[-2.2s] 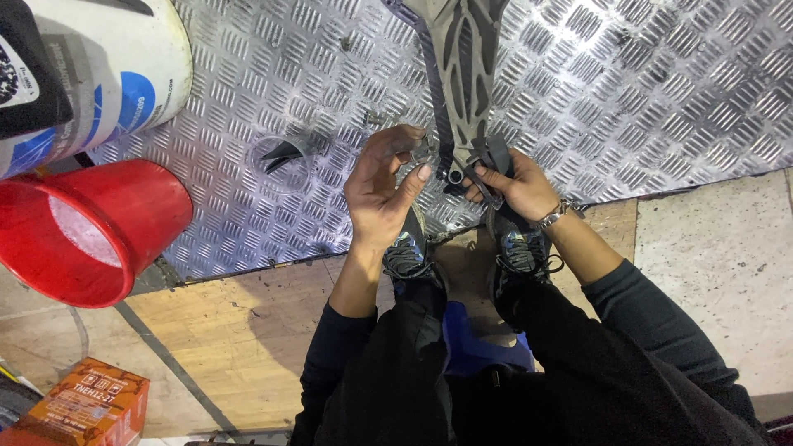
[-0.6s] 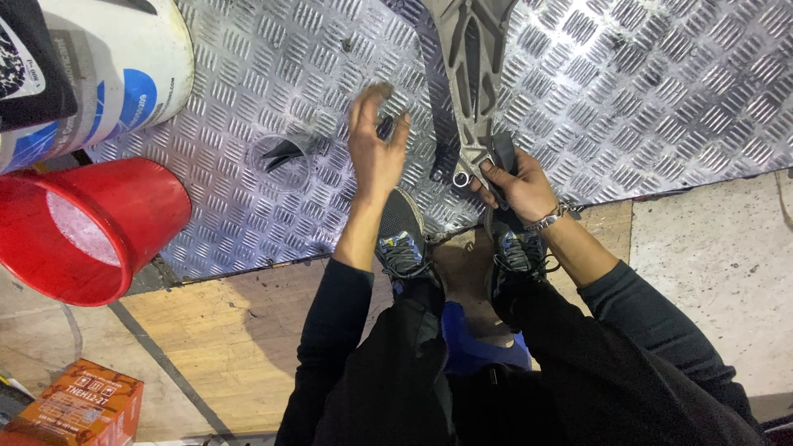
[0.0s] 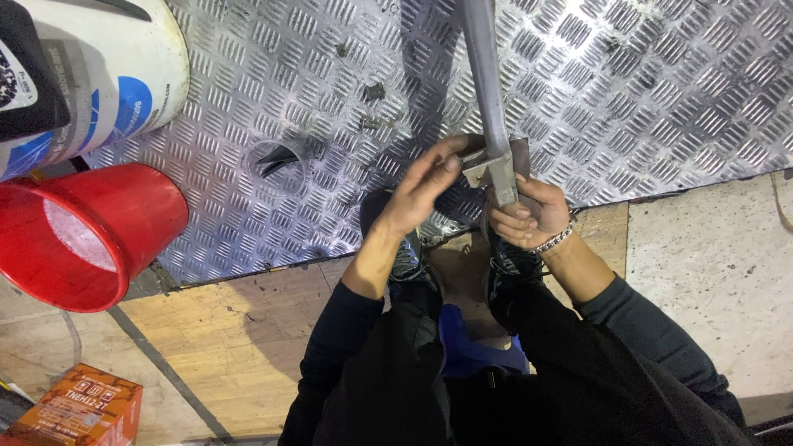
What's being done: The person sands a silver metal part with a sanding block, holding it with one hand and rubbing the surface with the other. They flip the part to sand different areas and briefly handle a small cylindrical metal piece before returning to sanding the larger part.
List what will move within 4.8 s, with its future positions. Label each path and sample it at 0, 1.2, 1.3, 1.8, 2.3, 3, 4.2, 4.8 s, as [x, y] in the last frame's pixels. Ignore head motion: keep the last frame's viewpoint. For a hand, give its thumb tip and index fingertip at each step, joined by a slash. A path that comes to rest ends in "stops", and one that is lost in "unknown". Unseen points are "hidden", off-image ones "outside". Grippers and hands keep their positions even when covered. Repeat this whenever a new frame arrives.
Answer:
silver metal bracket: [488, 87] [469, 124] [467, 132] [469, 139] [462, 133] [449, 125] [411, 123] [420, 125]
dark sanding block: [520, 156] [532, 134] [526, 132] [506, 133] [510, 128] [473, 172] [433, 133] [450, 130]
left hand: [455, 158]/[471, 137] [452, 221]/[436, 196] [445, 223]/[431, 198] [454, 229]/[445, 208] [442, 226]/[445, 209] [396, 205]/[408, 212] [383, 214]/[423, 218] [392, 210]/[433, 215]
right hand: [516, 175]/[519, 201] [526, 132]/[521, 131] [521, 129]/[521, 131] [472, 145]/[484, 168] [473, 131]/[489, 163] [442, 166]/[472, 201] [411, 149]/[422, 163] [424, 155]/[447, 181]

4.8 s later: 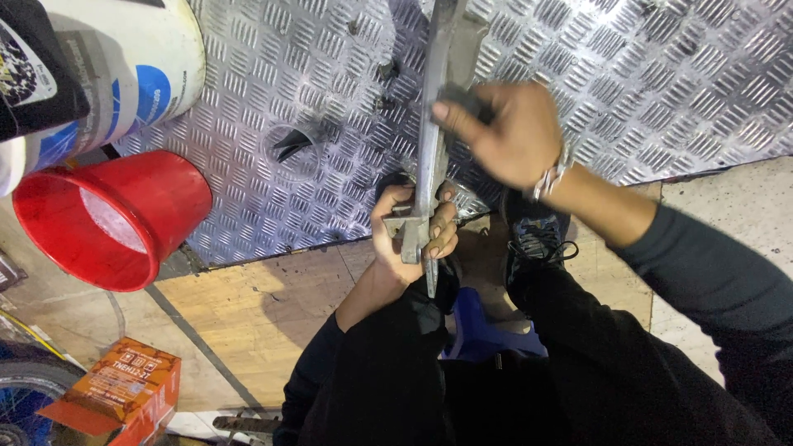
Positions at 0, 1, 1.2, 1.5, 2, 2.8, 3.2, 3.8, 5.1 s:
silver metal bracket: [434, 99] [487, 92] [488, 92] [481, 88] [501, 85] [507, 85] [511, 82] [497, 80] [489, 80]
dark sanding block: [463, 104] [501, 174] [496, 189] [493, 171] [481, 200] [497, 199] [504, 178] [504, 177] [488, 162]
left hand: [406, 189]/[448, 194] [430, 160]/[458, 180] [428, 160]/[456, 180] [430, 162]/[461, 179] [440, 159]/[452, 171] [457, 154]/[482, 167] [459, 160]/[473, 166] [424, 164]/[448, 173] [422, 161]/[447, 162]
right hand: [436, 131]/[461, 158] [474, 177]/[511, 189] [472, 180]/[509, 195] [468, 185]/[501, 202] [476, 194]/[504, 205] [483, 196]/[518, 206] [483, 186]/[507, 195] [476, 186]/[499, 206] [475, 142]/[506, 159]

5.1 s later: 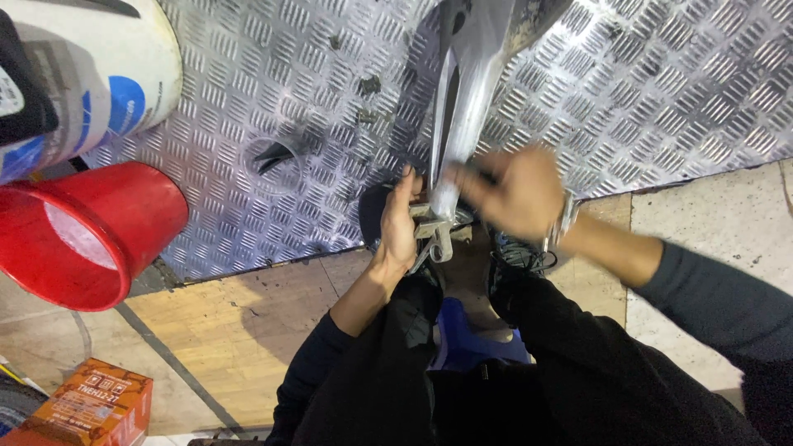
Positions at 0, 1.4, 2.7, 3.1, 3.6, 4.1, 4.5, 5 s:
silver metal bracket: [468, 93] [428, 93] [446, 89] [435, 97] [433, 89] [446, 93] [466, 88] [463, 87]
dark sanding block: [468, 173] [471, 44] [479, 90] [467, 91] [428, 197] [450, 146] [469, 178] [477, 173]
left hand: [404, 171]/[428, 172] [386, 170]/[428, 195] [398, 180]/[420, 184] [390, 174]/[436, 193] [389, 187]/[433, 208] [397, 174]/[439, 196] [406, 166]/[444, 186] [405, 162]/[447, 186]
right hand: [456, 154]/[486, 170] [434, 49]/[458, 86] [453, 73]/[486, 121] [441, 93]/[465, 130] [413, 189]/[435, 204] [431, 166]/[460, 184] [450, 168]/[488, 187] [449, 184]/[474, 197]

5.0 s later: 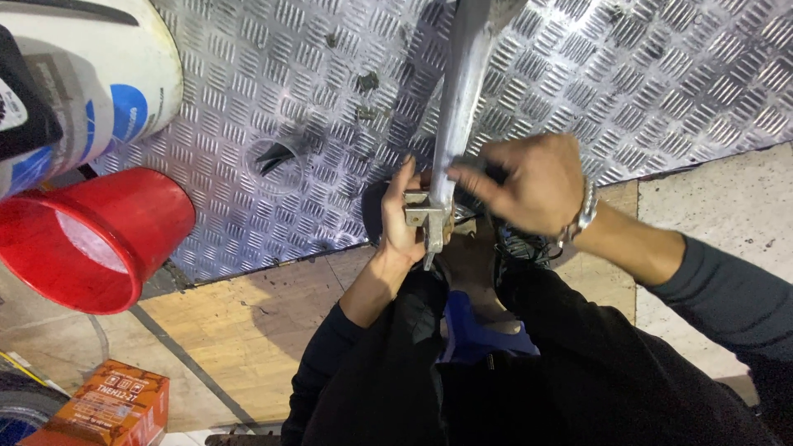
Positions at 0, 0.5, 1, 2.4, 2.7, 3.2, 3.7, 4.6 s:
silver metal bracket: [463, 84] [466, 88] [468, 94] [466, 87] [460, 89] [463, 85] [469, 92] [481, 91]
dark sanding block: [478, 170] [476, 191] [478, 185] [472, 197] [479, 153] [470, 183] [492, 128] [495, 144]
left hand: [408, 162]/[450, 183] [409, 162]/[443, 182] [410, 165]/[444, 183] [412, 164]/[450, 187] [406, 166]/[451, 188] [408, 166]/[446, 191] [411, 170]/[452, 184] [410, 170]/[434, 177]
right hand: [451, 182]/[477, 194] [456, 183]/[487, 196] [452, 193]/[486, 207] [458, 186]/[497, 203] [452, 149]/[471, 164] [450, 161]/[483, 189] [465, 116]/[494, 150] [464, 140]/[486, 166]

